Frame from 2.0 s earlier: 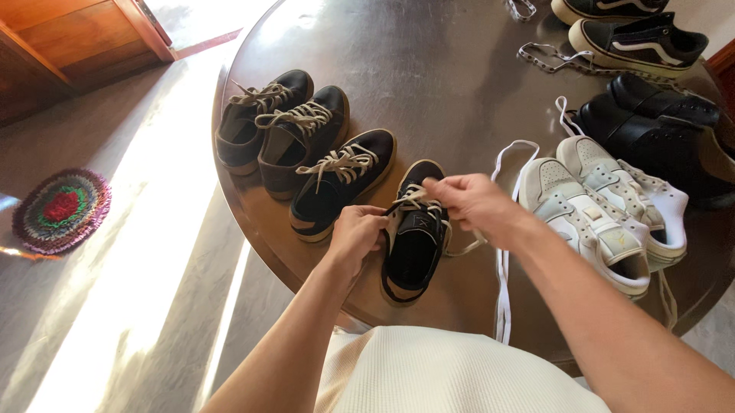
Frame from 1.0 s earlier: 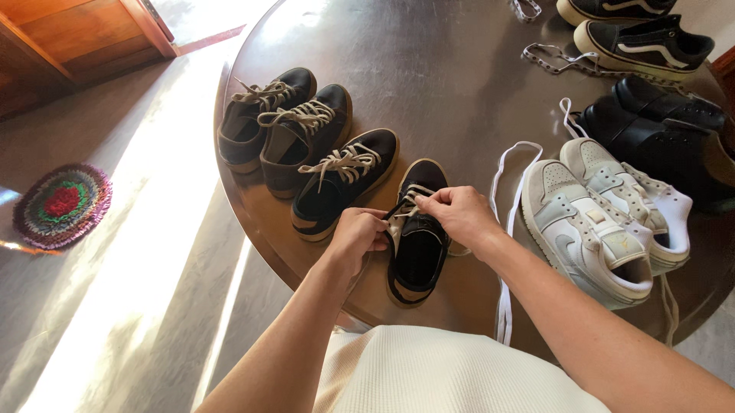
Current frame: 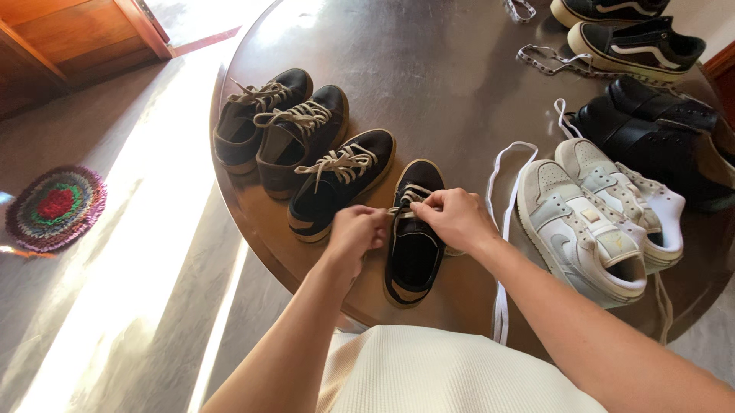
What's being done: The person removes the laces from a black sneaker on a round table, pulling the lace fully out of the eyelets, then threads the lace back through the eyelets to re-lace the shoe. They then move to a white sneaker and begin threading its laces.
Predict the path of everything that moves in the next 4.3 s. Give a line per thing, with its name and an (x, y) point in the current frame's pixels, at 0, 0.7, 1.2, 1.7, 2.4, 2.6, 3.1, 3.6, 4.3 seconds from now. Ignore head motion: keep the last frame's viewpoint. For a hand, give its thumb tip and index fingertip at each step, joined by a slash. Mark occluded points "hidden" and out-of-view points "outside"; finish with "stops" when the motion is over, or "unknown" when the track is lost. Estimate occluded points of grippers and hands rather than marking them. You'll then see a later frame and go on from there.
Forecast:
black sneaker with tan sole: (415, 233) (416, 232) (417, 235) (423, 238) (437, 230) stops
beige shoelace: (407, 204) (383, 224) (414, 210) (423, 212) (425, 207) (418, 203) (429, 189) (431, 179) (427, 188)
left hand: (383, 212)/(387, 216) (243, 249)/(239, 247) (398, 232)/(395, 223) (400, 229)/(401, 232) (404, 206)/(395, 189) (397, 162)/(390, 132) (430, 163)/(438, 136) (446, 163)/(443, 173) (438, 148)/(448, 137)
right hand: (414, 209)/(423, 215) (427, 246)/(445, 194) (436, 248)/(447, 205) (452, 253)/(453, 213) (470, 225)/(472, 211) (450, 210)/(448, 189) (440, 162)/(428, 173) (509, 106)/(491, 104) (429, 175)/(430, 188)

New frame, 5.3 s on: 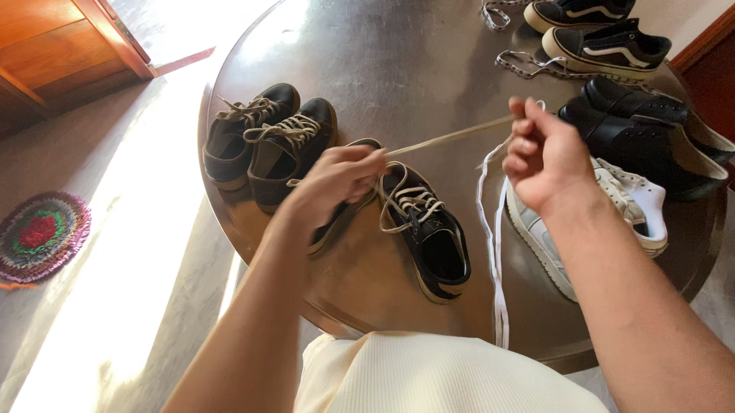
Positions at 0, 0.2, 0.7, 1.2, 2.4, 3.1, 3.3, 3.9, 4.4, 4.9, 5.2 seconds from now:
beige shoelace: (409, 172) (407, 181) (415, 186) (422, 205) (434, 206) (451, 209) (443, 211) (430, 212) (411, 198) (421, 213) (421, 218)
left hand: (385, 153)/(389, 173) (350, 181)/(349, 194) (423, 170)/(418, 174) (435, 192)/(429, 190) (432, 214)/(432, 212) (430, 205)/(428, 203) (407, 201)/(388, 193) (400, 226)/(377, 242) (417, 253)/(385, 230) (425, 244)/(416, 251) (414, 228)/(424, 216)
right hand: (532, 99)/(516, 104) (532, 118)/(519, 123) (469, 136)/(457, 143) (449, 184)/(442, 185) (454, 218)/(446, 214) (483, 202)/(476, 210) (626, 167)/(612, 160) (546, 191)/(557, 179) (436, 216)/(434, 205) (428, 228)/(434, 225) (449, 225)/(444, 202)

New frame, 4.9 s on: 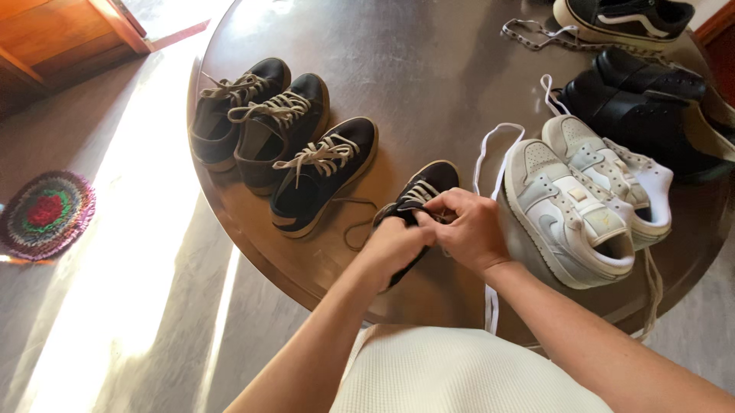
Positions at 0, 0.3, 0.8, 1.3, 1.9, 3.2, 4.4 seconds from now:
beige shoelace: (417, 195) (419, 199) (415, 201) (415, 205) (414, 206) (419, 206) (425, 212)
left hand: (421, 226)/(412, 233) (410, 210)/(421, 198) (377, 191)/(415, 192) (366, 192)/(417, 198) (353, 192)/(418, 197) (373, 192)/(415, 200) (384, 214)/(392, 215)
right hand: (423, 211)/(430, 208) (447, 207)/(443, 184) (433, 206)/(436, 190) (436, 202)/(439, 196) (436, 206)/(436, 197) (439, 212)/(438, 193) (485, 175)/(467, 189)

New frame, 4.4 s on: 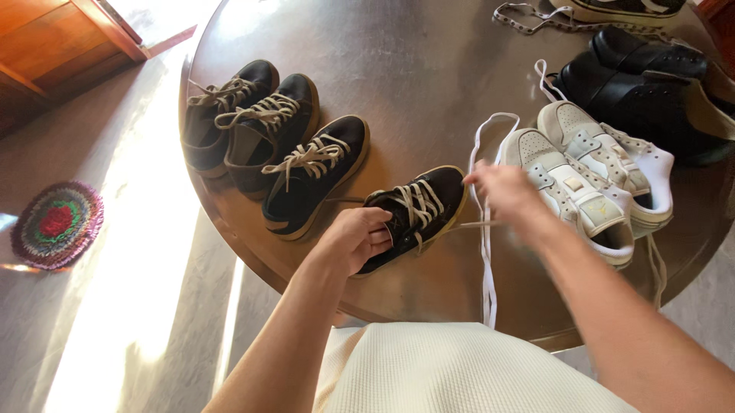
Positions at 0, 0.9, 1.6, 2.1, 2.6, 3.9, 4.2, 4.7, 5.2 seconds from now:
black sneaker with tan sole: (408, 218) (405, 222) (416, 225) (417, 224) (418, 222) (432, 220) stops
beige shoelace: (424, 206) (400, 194) (406, 193) (396, 205) (410, 199) (432, 187) (431, 177) (427, 176) (426, 191)
left hand: (382, 210)/(390, 211) (380, 204)/(377, 199) (389, 215)/(390, 218) (279, 186)/(277, 198) (340, 222)/(339, 229) (437, 176)/(448, 182) (410, 164)/(414, 182) (393, 136)/(393, 156) (440, 158)/(439, 166)
right hand: (482, 166)/(465, 181) (409, 198)/(406, 192) (401, 208)/(404, 205) (440, 205)/(433, 186) (426, 219)/(442, 181) (459, 139)/(443, 148) (527, 99)/(525, 119) (490, 134)/(471, 140) (443, 151)/(436, 156)

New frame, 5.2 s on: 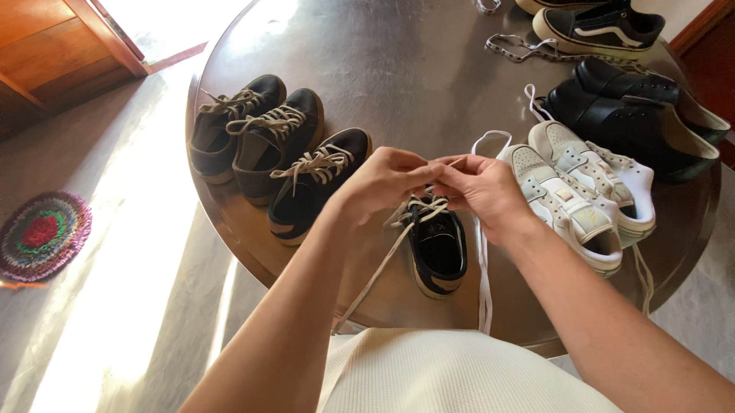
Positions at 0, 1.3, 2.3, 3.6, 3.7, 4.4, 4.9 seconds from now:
black sneaker with tan sole: (432, 232) (427, 229) (425, 227) (418, 227) (420, 224) (420, 222) (416, 219)
left hand: (439, 169)/(437, 179) (447, 219)/(448, 214) (391, 237)/(387, 243) (405, 232)/(387, 229) (420, 233)/(413, 239) (413, 230)/(423, 216) (414, 234)/(419, 218)
right hand: (441, 163)/(434, 169) (459, 226)/(455, 218) (564, 178)/(566, 174) (430, 222)/(440, 218) (429, 223)/(437, 218) (447, 223)/(449, 224) (450, 223)/(452, 223)

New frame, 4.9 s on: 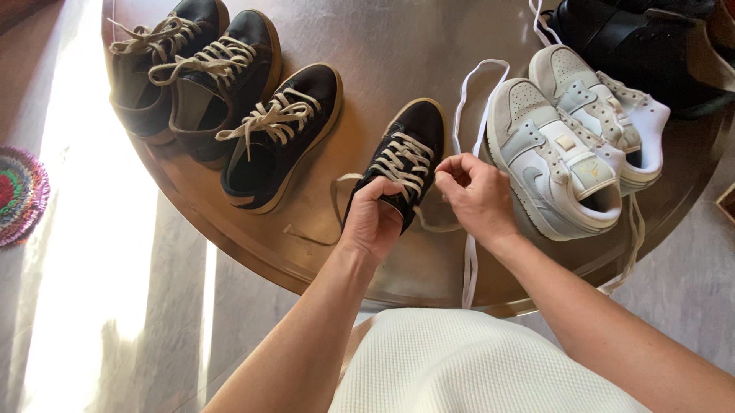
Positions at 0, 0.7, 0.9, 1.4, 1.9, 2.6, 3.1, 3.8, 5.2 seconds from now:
beige shoelace: (403, 163) (408, 165) (407, 165) (409, 164) (407, 164) (401, 153) (398, 155) (397, 154) (398, 137)
left hand: (397, 187)/(403, 168) (404, 193)/(411, 173) (401, 192)/(409, 169) (399, 190)/(408, 168) (394, 183)/(409, 163) (379, 163)/(404, 168) (364, 158)/(359, 162) (343, 165)/(344, 153) (400, 78)/(412, 38)
right hand: (437, 172)/(438, 172) (433, 159)/(437, 160) (445, 171)/(447, 168) (439, 175)/(445, 173) (437, 174)/(440, 172) (417, 198)/(435, 202) (422, 192)/(433, 196) (423, 189)/(433, 164) (414, 123)/(401, 123)

